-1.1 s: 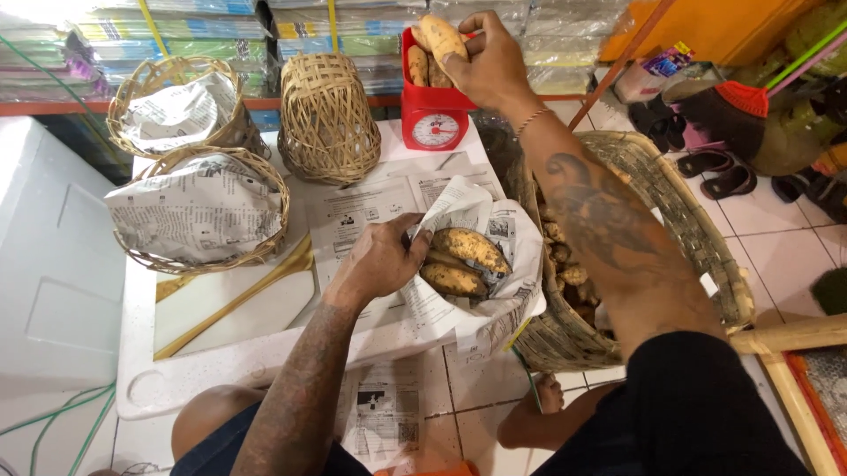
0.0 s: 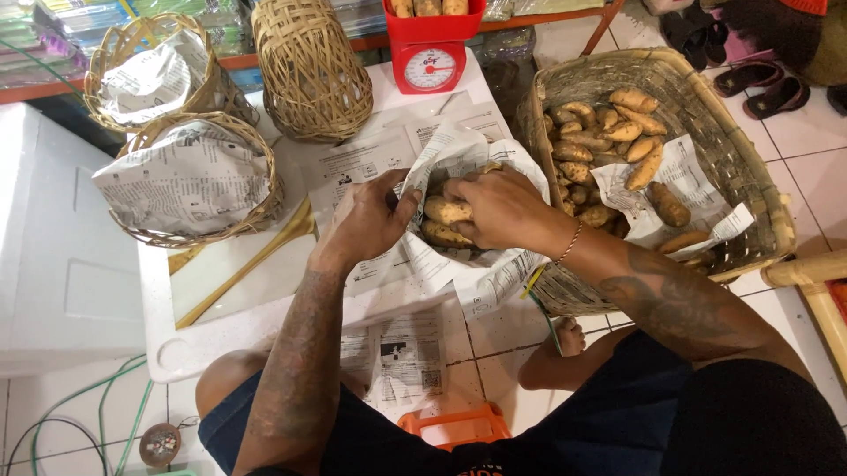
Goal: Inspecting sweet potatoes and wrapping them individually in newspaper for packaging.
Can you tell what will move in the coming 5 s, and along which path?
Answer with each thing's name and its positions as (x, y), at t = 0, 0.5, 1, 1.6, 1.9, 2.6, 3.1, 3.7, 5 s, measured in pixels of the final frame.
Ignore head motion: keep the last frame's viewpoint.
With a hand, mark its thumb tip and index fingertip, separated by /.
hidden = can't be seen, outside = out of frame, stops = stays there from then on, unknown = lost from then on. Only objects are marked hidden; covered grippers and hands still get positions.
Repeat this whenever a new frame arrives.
tan sweet potato: hidden hidden outside outside (440, 4) (460, 186) stops
right hand: (459, 229)/(457, 202) (466, 176)/(469, 171) outside outside (459, 4)/outside (472, 201)/(475, 176) (474, 150)/(492, 166) outside outside

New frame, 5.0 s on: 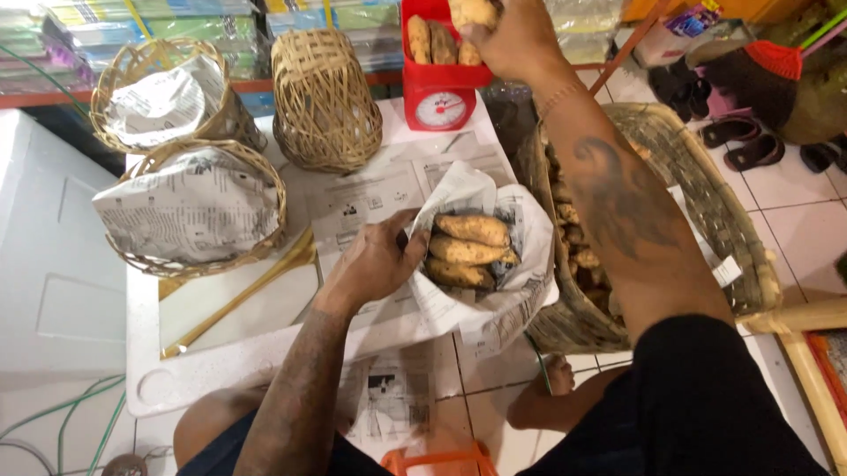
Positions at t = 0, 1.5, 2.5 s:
short plump sweet potato: (472, 13) (444, 279) (444, 279)
right hand: (474, 37)/(485, 7) (477, 48)/(483, 40) (466, 53)/(486, 23)

